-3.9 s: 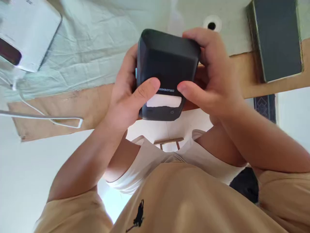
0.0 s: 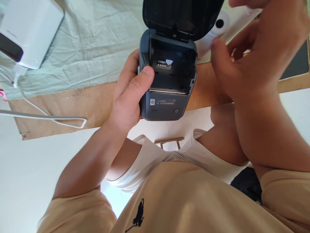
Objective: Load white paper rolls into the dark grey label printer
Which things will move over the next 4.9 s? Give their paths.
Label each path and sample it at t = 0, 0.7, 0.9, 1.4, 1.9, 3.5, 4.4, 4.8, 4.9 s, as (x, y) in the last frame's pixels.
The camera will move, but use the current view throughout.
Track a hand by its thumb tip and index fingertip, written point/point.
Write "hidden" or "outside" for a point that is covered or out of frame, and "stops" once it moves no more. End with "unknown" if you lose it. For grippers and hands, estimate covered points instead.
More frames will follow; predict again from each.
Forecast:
white paper roll: (218, 25) (223, 59) (220, 62) (214, 66) (213, 64) (182, 61) (172, 81) (174, 102) (174, 103)
left hand: (148, 67)/(159, 54) (142, 69)/(162, 53) (150, 69)/(163, 55) (153, 65)/(161, 55) (146, 70)/(160, 53) (159, 72)/(164, 54) (168, 93)/(154, 34) (170, 114)/(156, 31) (165, 102)/(153, 35)
right hand: (218, 47)/(223, 10) (206, 78)/(211, 43) (201, 80)/(203, 58) (193, 84)/(201, 64) (198, 80)/(200, 57) (183, 74)/(183, 52) unknown

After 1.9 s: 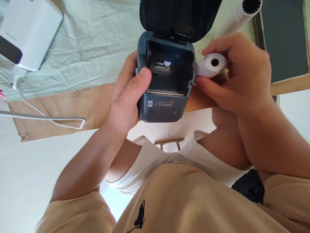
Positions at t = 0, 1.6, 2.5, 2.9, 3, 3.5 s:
dark grey label printer: (165, 79) (164, 81) (167, 82) (169, 81) (170, 81) (171, 83)
white paper roll: (212, 65) (180, 62) (170, 83) (171, 104) (172, 105) (170, 108)
left hand: (142, 72)/(158, 54) (155, 74)/(162, 55) (165, 95)/(151, 35) (168, 117)/(154, 32) (163, 103)/(150, 36) (168, 88)/(168, 9)
right hand: (197, 82)/(199, 58) (181, 75)/(182, 53) unknown

